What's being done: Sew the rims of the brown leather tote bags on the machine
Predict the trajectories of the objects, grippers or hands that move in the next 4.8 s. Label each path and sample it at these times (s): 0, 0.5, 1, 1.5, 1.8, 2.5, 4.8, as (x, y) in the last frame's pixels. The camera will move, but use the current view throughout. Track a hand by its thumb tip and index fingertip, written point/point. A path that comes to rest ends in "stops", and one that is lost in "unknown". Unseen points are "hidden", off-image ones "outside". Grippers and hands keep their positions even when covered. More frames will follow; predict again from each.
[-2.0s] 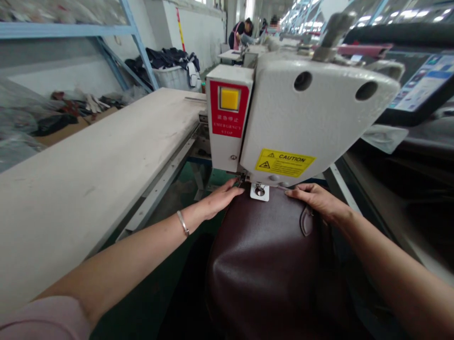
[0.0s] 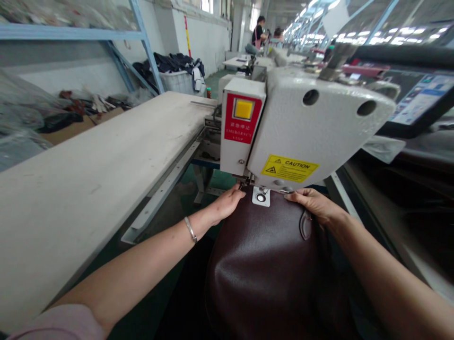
brown leather tote bag: (273, 269) (273, 271) (279, 276) (280, 269) (280, 270) (274, 269) outside
right hand: (284, 197)/(294, 202) (285, 200)/(294, 206) (279, 200)/(280, 199) (278, 198)/(277, 194) (278, 197)/(276, 189) (278, 194)/(274, 186) (331, 252)/(279, 244)

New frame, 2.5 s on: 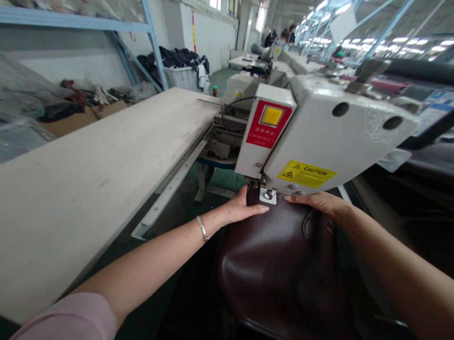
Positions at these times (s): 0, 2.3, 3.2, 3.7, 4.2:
brown leather tote bag: (280, 269) outside (228, 275) (229, 260) (228, 262)
left hand: (269, 209)/(257, 186) (263, 268)/(227, 268) (247, 191)/(232, 194) (244, 181)/(236, 182) (240, 179)/(231, 186)
right hand: (286, 197)/(280, 189) (340, 256)/(287, 246) (287, 212)/(287, 208) (284, 214)/(277, 197) (284, 213)/(279, 200)

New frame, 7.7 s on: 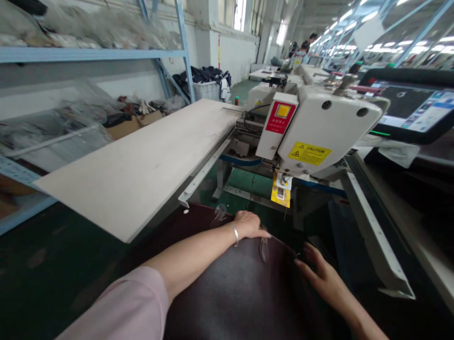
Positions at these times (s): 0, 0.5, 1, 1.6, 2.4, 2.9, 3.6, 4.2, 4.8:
brown leather tote bag: (231, 283) (257, 293) (280, 264) (288, 239) (288, 231) (288, 232) (293, 237) (291, 236) (288, 232)
left hand: (273, 237)/(255, 230) (300, 264)/(280, 260) (269, 198)/(259, 199) unknown
right hand: (294, 257)/(299, 243) (257, 226)/(264, 232) (298, 221)/(308, 233) (305, 184)/(319, 196) (307, 183)/(315, 192) (306, 184)/(314, 192) (301, 184)/(297, 177) (299, 180)/(295, 177) (298, 180)/(294, 174)

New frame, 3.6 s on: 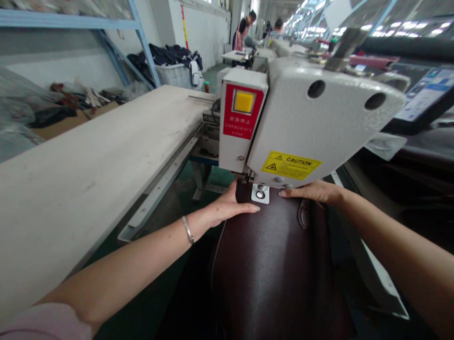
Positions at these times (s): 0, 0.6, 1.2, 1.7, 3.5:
left hand: (260, 210)/(250, 180) (260, 205)/(249, 178) (257, 208)/(248, 185) (260, 218)/(256, 203) unknown
right hand: (282, 195)/(277, 184) (279, 191)/(276, 185) (279, 191)/(274, 182) (288, 200)/(287, 194) unknown

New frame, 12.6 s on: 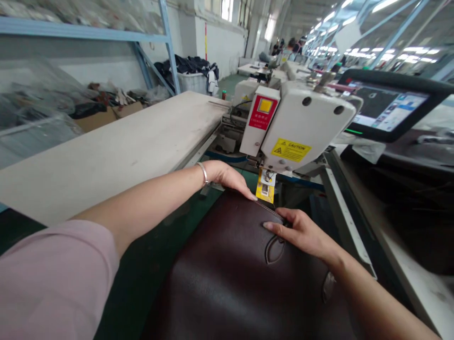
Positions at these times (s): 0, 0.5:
brown leather tote bag: (248, 274) (279, 247)
left hand: (258, 204)/(245, 209) (259, 188)/(251, 187)
right hand: (266, 226)/(268, 228) (293, 195)/(308, 207)

